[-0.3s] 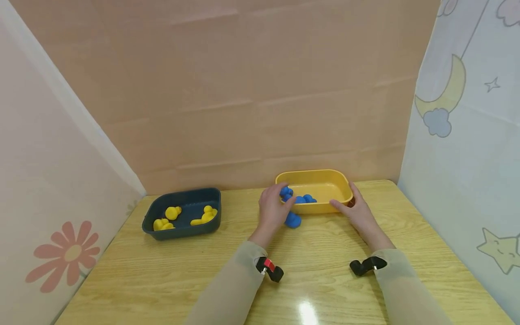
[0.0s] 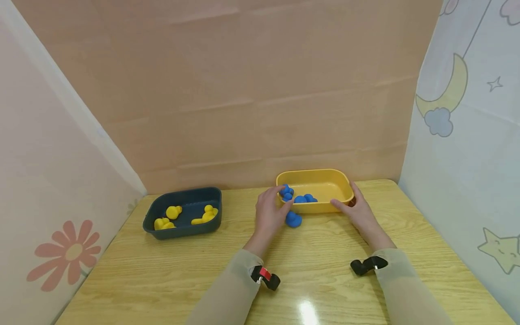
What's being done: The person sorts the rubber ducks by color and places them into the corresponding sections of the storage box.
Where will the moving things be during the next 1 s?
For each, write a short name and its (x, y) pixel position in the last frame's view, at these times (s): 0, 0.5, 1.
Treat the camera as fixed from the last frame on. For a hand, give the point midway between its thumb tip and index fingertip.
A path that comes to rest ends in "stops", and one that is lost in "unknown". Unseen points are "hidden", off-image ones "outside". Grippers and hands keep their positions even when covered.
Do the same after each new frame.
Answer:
left hand: (292, 195) (292, 204) (294, 210)

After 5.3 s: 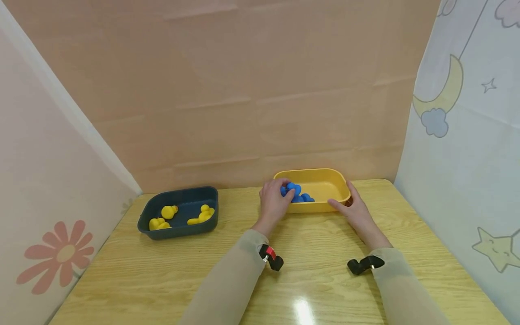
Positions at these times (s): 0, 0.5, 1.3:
left hand: (298, 186) (298, 186) (278, 193)

